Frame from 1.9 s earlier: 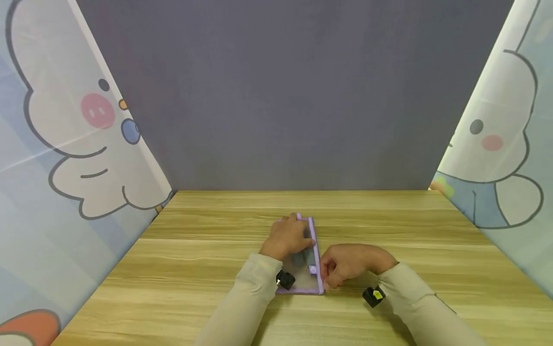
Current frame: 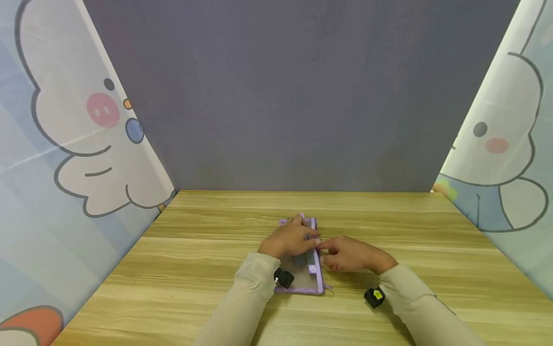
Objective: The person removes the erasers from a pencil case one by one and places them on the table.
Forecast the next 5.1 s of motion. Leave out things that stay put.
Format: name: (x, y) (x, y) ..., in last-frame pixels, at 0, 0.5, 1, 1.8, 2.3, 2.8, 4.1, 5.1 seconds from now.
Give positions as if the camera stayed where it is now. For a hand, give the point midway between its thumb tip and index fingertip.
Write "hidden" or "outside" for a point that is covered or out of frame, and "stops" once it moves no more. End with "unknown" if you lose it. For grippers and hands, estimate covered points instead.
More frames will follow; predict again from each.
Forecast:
left hand: (322, 243) (320, 244) (317, 243) (317, 239) (314, 239) (309, 243) (304, 255) (288, 256)

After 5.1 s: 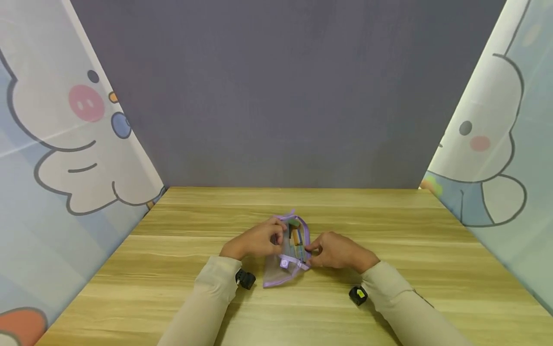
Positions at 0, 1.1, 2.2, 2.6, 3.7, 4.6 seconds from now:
purple-trimmed mesh pencil case: (288, 252) (288, 252) (287, 252) (287, 251) (294, 242) (289, 253)
left hand: (279, 252) (284, 244) (284, 245) (285, 246) (292, 239) (287, 248)
right hand: (306, 263) (307, 263) (307, 261) (306, 257) (305, 229) (295, 237)

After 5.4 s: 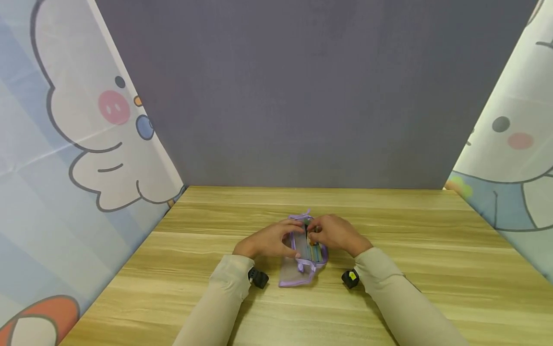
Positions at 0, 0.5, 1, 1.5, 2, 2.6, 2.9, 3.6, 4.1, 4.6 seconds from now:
right hand: (307, 240) (309, 241) (308, 240) (308, 241) (307, 242) (312, 243) (316, 242) stops

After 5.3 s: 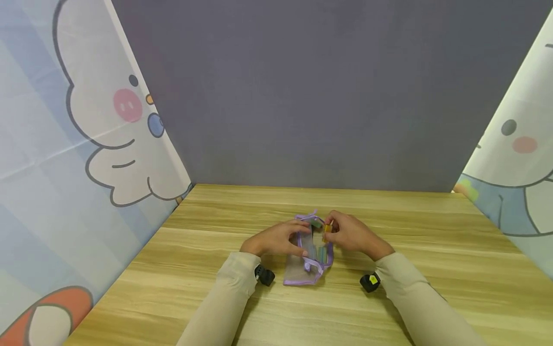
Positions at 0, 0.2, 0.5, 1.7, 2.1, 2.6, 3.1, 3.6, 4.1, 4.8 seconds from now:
orange and blue eraser: (328, 229) (331, 228) (337, 228) (353, 224) (359, 222) (366, 219) (372, 219) (376, 217) (380, 217) (388, 221)
right hand: (327, 235) (329, 235) (335, 235) (352, 228) (358, 223) (366, 219) (371, 219) (375, 220) (380, 217) (388, 222)

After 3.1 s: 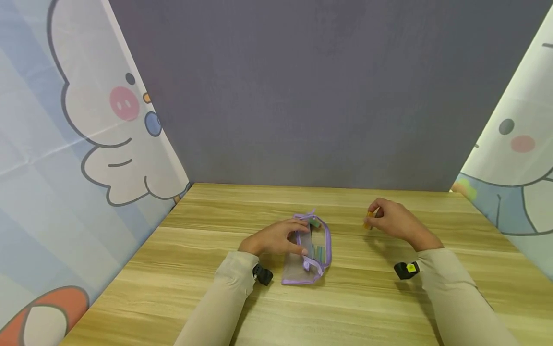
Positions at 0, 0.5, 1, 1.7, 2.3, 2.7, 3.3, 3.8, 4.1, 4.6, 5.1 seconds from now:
orange and blue eraser: (370, 218) (374, 217) (378, 217) (386, 220) (392, 225) (397, 231) stops
right hand: (369, 219) (373, 219) (378, 217) (386, 221) (394, 225) (402, 227) (402, 230) (403, 231) (403, 231) (402, 225) (394, 223)

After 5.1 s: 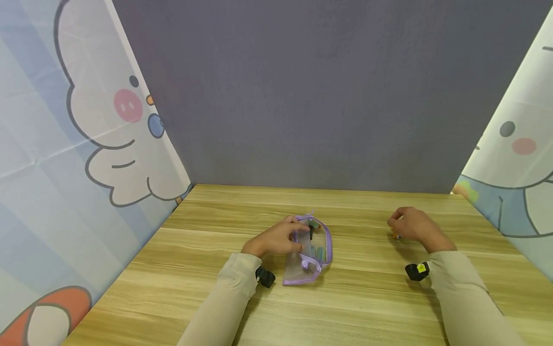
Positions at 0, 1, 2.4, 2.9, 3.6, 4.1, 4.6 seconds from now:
right hand: (396, 225) (375, 223) (341, 237) (332, 246) (322, 252) (317, 255) (318, 259)

